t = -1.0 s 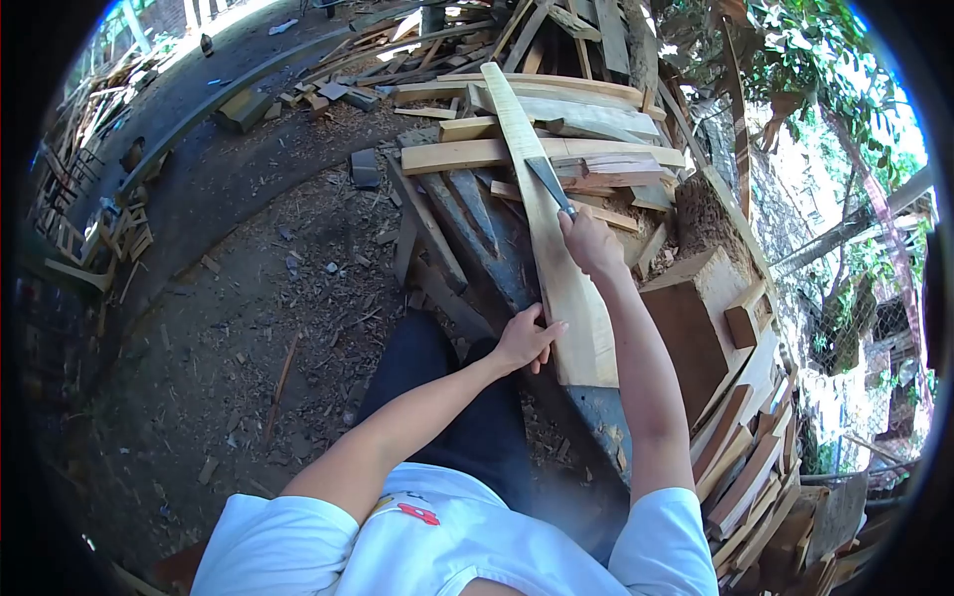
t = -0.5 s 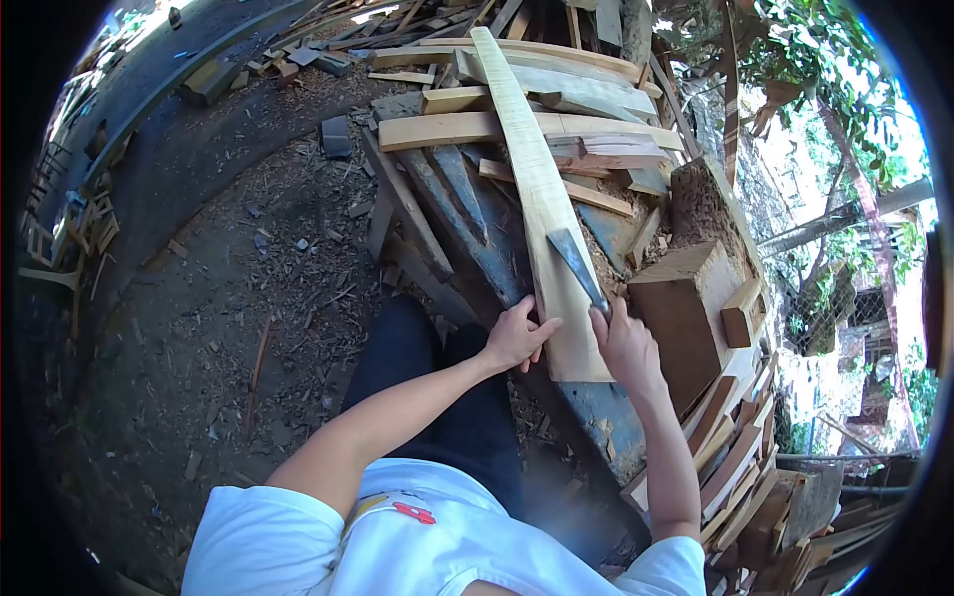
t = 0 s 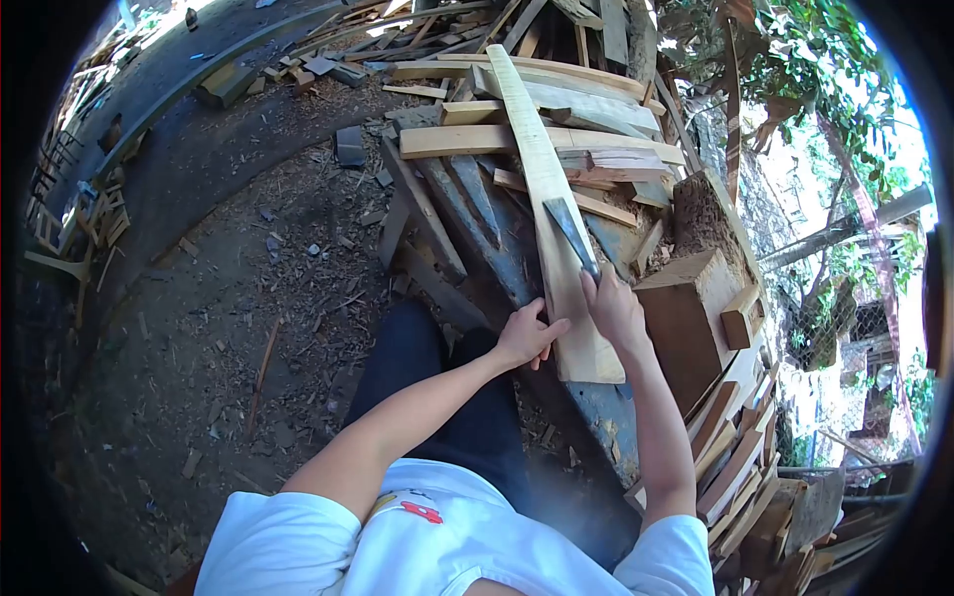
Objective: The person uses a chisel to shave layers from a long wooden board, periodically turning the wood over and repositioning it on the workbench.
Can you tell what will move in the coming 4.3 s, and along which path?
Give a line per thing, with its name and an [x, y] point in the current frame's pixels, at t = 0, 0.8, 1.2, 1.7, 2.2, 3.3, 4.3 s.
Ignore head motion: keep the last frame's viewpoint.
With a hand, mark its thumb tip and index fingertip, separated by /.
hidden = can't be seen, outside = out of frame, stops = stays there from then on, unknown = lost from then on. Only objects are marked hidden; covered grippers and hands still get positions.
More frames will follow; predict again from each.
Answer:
wide-bladed metal chisel: [575, 241] [559, 178] [601, 332] [589, 265] [589, 262] [587, 230] [588, 275]
right hand: [583, 276]/[604, 280] [566, 201]/[585, 213] [608, 372]/[629, 378] [597, 299]/[614, 302] [596, 295]/[615, 299] [592, 255]/[607, 262] [596, 308]/[614, 310]

